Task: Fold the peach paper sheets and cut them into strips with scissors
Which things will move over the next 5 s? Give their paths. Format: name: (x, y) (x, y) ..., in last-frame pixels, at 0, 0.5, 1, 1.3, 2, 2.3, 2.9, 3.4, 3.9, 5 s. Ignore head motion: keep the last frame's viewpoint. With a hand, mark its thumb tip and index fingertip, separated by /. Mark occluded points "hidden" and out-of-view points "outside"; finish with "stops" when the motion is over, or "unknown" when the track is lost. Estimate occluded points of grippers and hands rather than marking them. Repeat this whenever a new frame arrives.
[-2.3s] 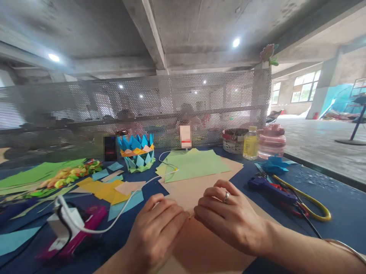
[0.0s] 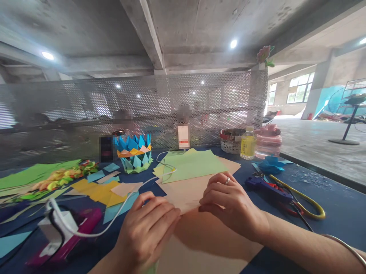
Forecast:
folded peach paper: (190, 209) (189, 206) (188, 205) (189, 205) (190, 200) (190, 199) (190, 200) (188, 195) (191, 188) (213, 210)
left hand: (175, 213)/(184, 213) (173, 211)/(181, 210) (169, 208)/(177, 211) (169, 209)/(178, 211) (164, 206)/(173, 208) (164, 204)/(172, 207) (164, 200)/(166, 204) (161, 187)/(161, 192) (162, 180)/(159, 187) (189, 190)/(190, 195)
right hand: (200, 206)/(203, 208) (202, 203)/(206, 203) (202, 204)/(204, 203) (204, 201)/(205, 202) (207, 190)/(210, 192) (208, 188)/(211, 190) (215, 176)/(215, 185) (220, 169)/(219, 176) (223, 168)/(221, 174) (206, 187)/(210, 198)

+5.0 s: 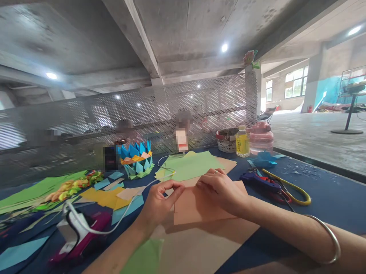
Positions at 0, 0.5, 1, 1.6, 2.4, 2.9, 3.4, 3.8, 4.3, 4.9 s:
folded peach paper: (207, 203) (204, 206) (188, 196) (185, 190) (188, 186) (188, 186) (187, 189) (185, 187) (192, 166) (192, 164)
small green paper square: (143, 258) (143, 258) (143, 258) (143, 258) (143, 258) (143, 258) (143, 258) (143, 258) (143, 258) (147, 233)
left hand: (184, 186)/(186, 191) (192, 193)/(197, 197) (177, 186)/(178, 193) (166, 183)/(168, 183) (163, 179)/(164, 181) (161, 178)/(163, 180) (160, 178)/(164, 180) (158, 177)/(160, 177) (159, 211)/(162, 198) (150, 218)/(153, 216)
right hand: (200, 183)/(205, 193) (193, 190)/(197, 195) (202, 176)/(206, 183) (210, 167)/(210, 172) (214, 166)/(213, 171) (212, 167)/(212, 171) (215, 166)/(216, 174) (210, 173)/(211, 176) (214, 165)/(215, 166) (215, 164)/(215, 165)

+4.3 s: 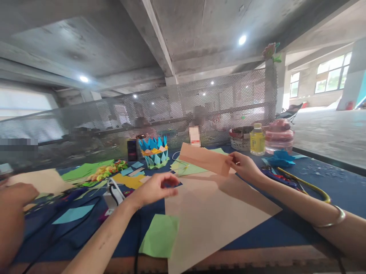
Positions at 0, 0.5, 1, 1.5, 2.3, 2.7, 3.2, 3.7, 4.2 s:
folded peach paper: (205, 160) (205, 158) (205, 158) (204, 160) (205, 159) (204, 159) (203, 173) (203, 191) (196, 170)
small green paper square: (160, 236) (165, 213) (154, 178) (167, 176) (173, 182) (178, 186) (167, 190) stops
left hand: (178, 193)/(179, 184) (170, 198)/(172, 197) (147, 166)/(150, 164) (164, 171)/(169, 166) (177, 183)/(183, 178) (181, 188)/(174, 176) (173, 152)/(178, 155) (208, 177)/(213, 181) (197, 171)/(198, 168)
right hand: (227, 160)/(227, 161) (227, 159)/(227, 160) (227, 159)/(227, 160) (227, 160)/(227, 161) (227, 159)/(227, 160) (227, 160)/(227, 161) (229, 157)/(229, 158) (226, 159)/(228, 160) (238, 153)/(234, 150)

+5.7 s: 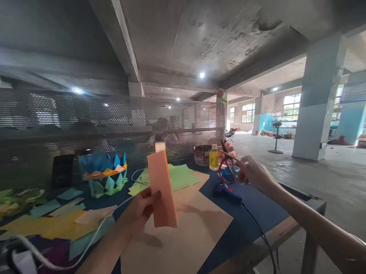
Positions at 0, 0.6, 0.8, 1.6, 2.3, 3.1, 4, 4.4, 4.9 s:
folded peach paper: (162, 189) (152, 184) (153, 185) (133, 175) (128, 175) (138, 174) (140, 170) stops
scissors with yellow and red handles: (228, 162) (167, 177) (171, 178) (169, 189) (166, 209) (167, 208) (167, 206) stops
left hand: (163, 190)/(165, 186) (154, 184)/(156, 181) (155, 184)/(156, 181) (131, 178)/(131, 177) (125, 178)/(126, 176) (141, 178)/(139, 170) (150, 187)/(145, 168) (149, 188)/(143, 167) (152, 190)/(147, 168)
right hand: (229, 161)/(232, 165) (171, 172)/(171, 180) (174, 175)/(172, 180) (167, 188)/(168, 184) (162, 193)/(155, 215) (162, 191)/(161, 216) (165, 187)/(159, 214) (167, 184)/(160, 210) (168, 183)/(166, 215)

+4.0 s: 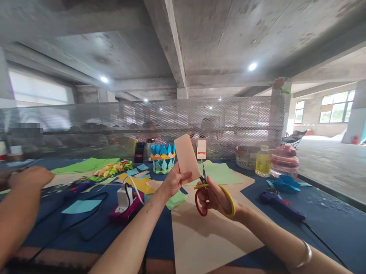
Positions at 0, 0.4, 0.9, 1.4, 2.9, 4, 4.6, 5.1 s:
folded peach paper: (187, 158) (187, 158) (189, 158) (191, 159) (184, 165) (187, 168) stops
left hand: (194, 173)/(190, 157) (193, 173)/(189, 157) (195, 174)/(192, 158) (196, 176)/(194, 161) (187, 165)/(187, 164) (190, 168)/(191, 166) stops
right hand: (206, 175)/(200, 196) (209, 172)/(202, 193) (210, 172)/(207, 199) (213, 171)/(207, 197) (202, 181)/(204, 202) (205, 179)/(194, 183) (207, 173)/(203, 201) (203, 181)/(204, 203)

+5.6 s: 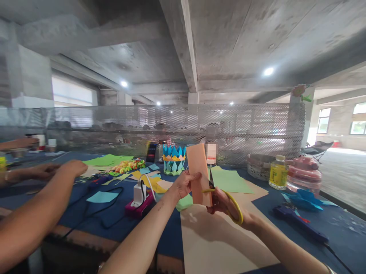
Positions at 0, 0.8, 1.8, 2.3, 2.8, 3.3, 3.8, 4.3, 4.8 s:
folded peach paper: (199, 174) (198, 173) (200, 179) (200, 182) (201, 185) (201, 185) (201, 187) (203, 190) (200, 195)
right hand: (215, 187)/(211, 202) (217, 183)/(212, 200) (216, 186)/(206, 199) (215, 189)/(203, 200) (216, 188)/(202, 198) (217, 187)/(205, 195) (218, 186)/(210, 199) (220, 183)/(206, 194) (219, 181)/(200, 199)

